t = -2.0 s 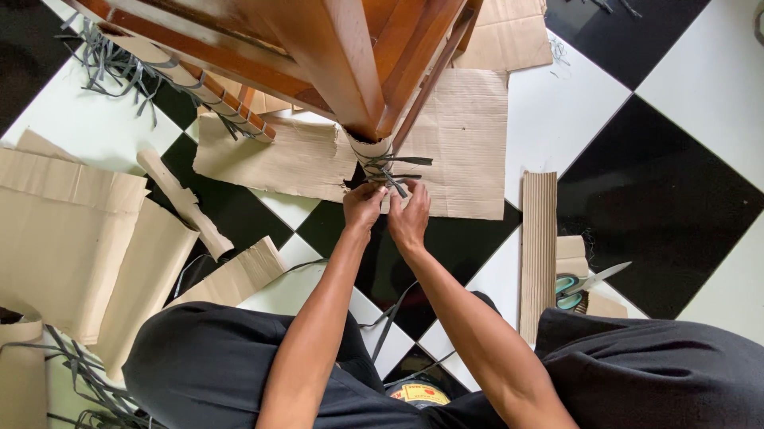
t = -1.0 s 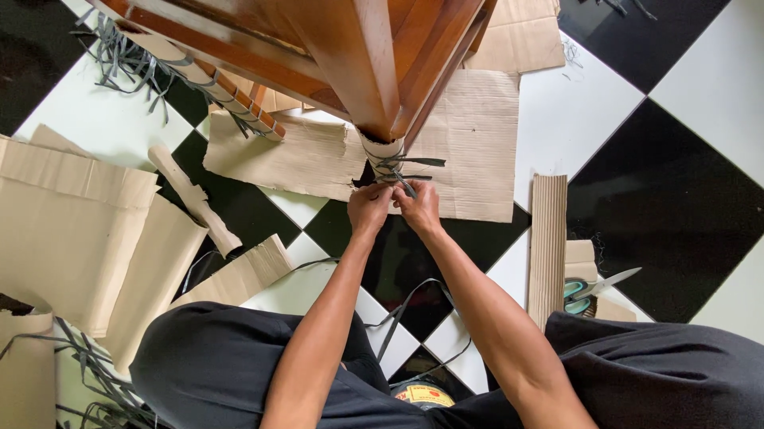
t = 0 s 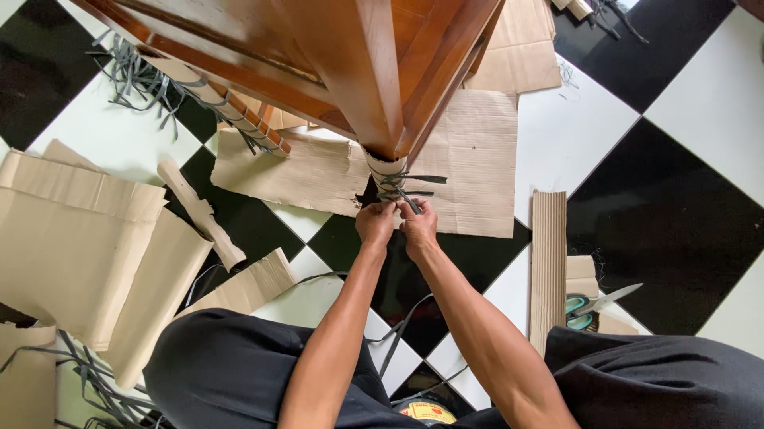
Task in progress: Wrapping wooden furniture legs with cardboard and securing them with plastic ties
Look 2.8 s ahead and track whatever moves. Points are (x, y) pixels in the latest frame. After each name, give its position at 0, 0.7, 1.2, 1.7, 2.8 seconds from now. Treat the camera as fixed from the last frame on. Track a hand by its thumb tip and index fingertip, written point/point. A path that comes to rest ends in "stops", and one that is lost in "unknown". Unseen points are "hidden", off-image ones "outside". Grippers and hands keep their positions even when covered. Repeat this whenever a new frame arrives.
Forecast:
right hand: (396, 202)/(405, 202) (396, 199)/(405, 201) (405, 200)/(408, 202) (405, 200)/(406, 202) (424, 242)/(425, 246)

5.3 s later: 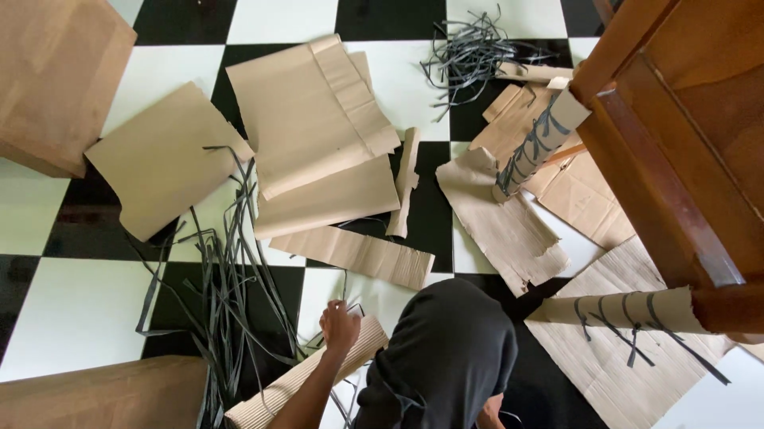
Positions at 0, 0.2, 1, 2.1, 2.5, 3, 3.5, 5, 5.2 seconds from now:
black plastic tie: (345, 292) (349, 297) (434, 230) (565, 318) (573, 354) (548, 368) (554, 333) (565, 365) (639, 376)
left hand: (356, 315)/(346, 304) (360, 325)/(351, 311) (432, 255)/(428, 240) (516, 216)/(529, 209) (582, 307)/(589, 309) (564, 336)/(581, 333) (550, 332)/(564, 317) (527, 318)/(511, 315) (468, 267)/(458, 265)

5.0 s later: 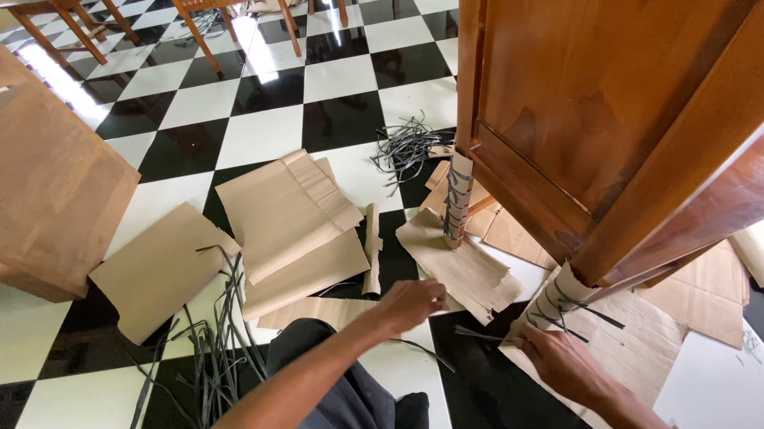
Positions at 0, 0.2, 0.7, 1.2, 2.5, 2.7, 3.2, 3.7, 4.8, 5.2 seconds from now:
black plastic tie: (489, 337) (573, 348) (603, 339) (603, 321) (484, 382) (478, 369) (462, 356) (521, 328) (533, 381) (515, 331)
left hand: (444, 301)/(435, 304) (399, 277)/(392, 277) (382, 284)/(377, 283) (352, 293)/(349, 293) (480, 387)/(483, 385) (465, 368)/(466, 374) (444, 353)/(441, 358) (414, 334)/(415, 337) (498, 322)/(508, 308) (503, 322)/(502, 323)
right hand: (522, 340)/(523, 346) (590, 347)/(593, 358) (623, 343)/(618, 353) (610, 330)/(607, 340) (492, 382)/(497, 391) (491, 374)/(494, 377) (484, 363)/(490, 368) (531, 344)/(533, 347) (540, 342)/(534, 342) (538, 344)/(536, 346)

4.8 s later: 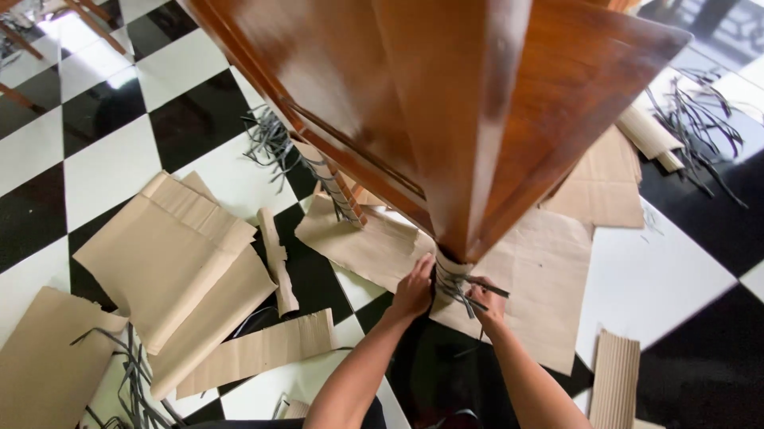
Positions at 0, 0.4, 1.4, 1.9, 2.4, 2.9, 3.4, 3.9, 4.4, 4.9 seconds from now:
black plastic tie: (477, 324) (448, 284) (454, 297) (439, 297) (440, 303) (441, 303) (441, 309) (440, 300) (433, 302) (432, 301)
left hand: (427, 286)/(433, 268) (435, 282)/(435, 282) (427, 293)/(424, 298) (411, 303)/(415, 308) (426, 315)/(425, 318) (437, 322)/(436, 321) (439, 329)/(439, 327) (424, 310)/(438, 292) (424, 308)/(431, 293) (429, 302)/(426, 311)
right hand: (473, 285)/(470, 286) (473, 288)/(472, 289) (452, 312)/(457, 311) (441, 314)/(445, 312) (445, 304)/(447, 294) (444, 303)/(444, 297) (446, 309)/(442, 298) (446, 313)/(442, 305) (436, 315)/(431, 311) (439, 309)/(434, 305)

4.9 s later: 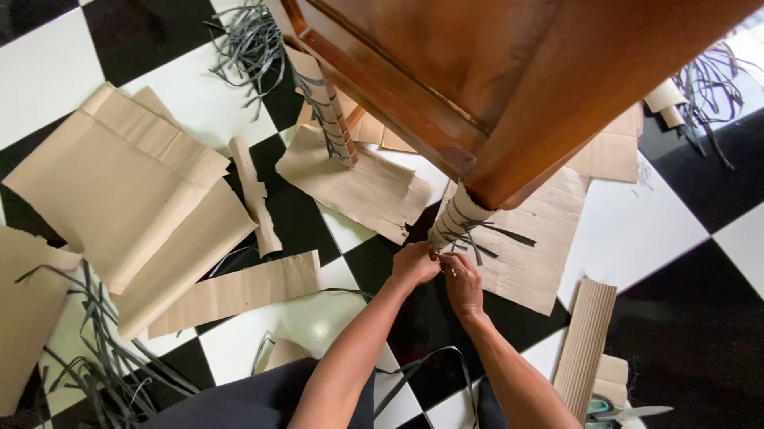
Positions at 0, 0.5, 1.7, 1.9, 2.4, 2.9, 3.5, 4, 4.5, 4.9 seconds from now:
left hand: (434, 255)/(429, 264) (435, 248)/(436, 253) (410, 228)/(417, 237) (410, 226)/(416, 236) (433, 239)/(431, 243) (430, 242)/(432, 252) (435, 244)/(434, 245) stops
right hand: (444, 262)/(440, 259) (442, 254)/(440, 252) (453, 246)/(449, 251) (457, 247)/(449, 247) (454, 247)/(447, 245) (447, 244)/(446, 255) stops

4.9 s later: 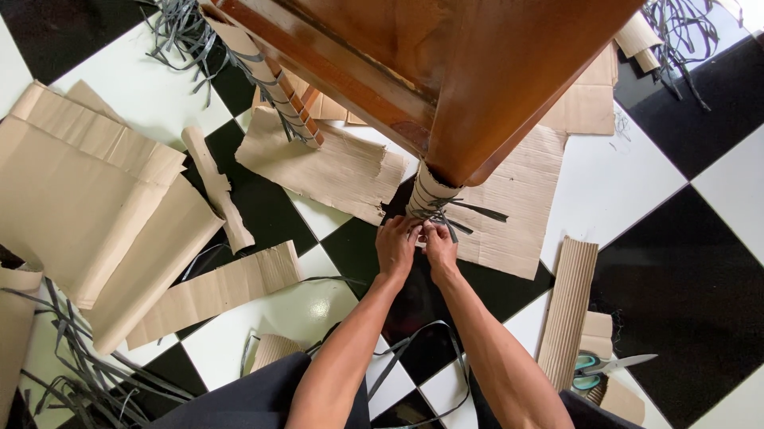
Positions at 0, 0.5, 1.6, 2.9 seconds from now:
black plastic tie: (419, 229) (424, 226) (434, 221) (434, 221)
left hand: (422, 228)/(419, 224) (421, 227)/(417, 225) (360, 208)/(357, 208) (280, 232)/(280, 225)
right hand: (427, 224)/(424, 228) (427, 221)/(426, 226) (494, 228)/(493, 227) (589, 110)/(566, 112)

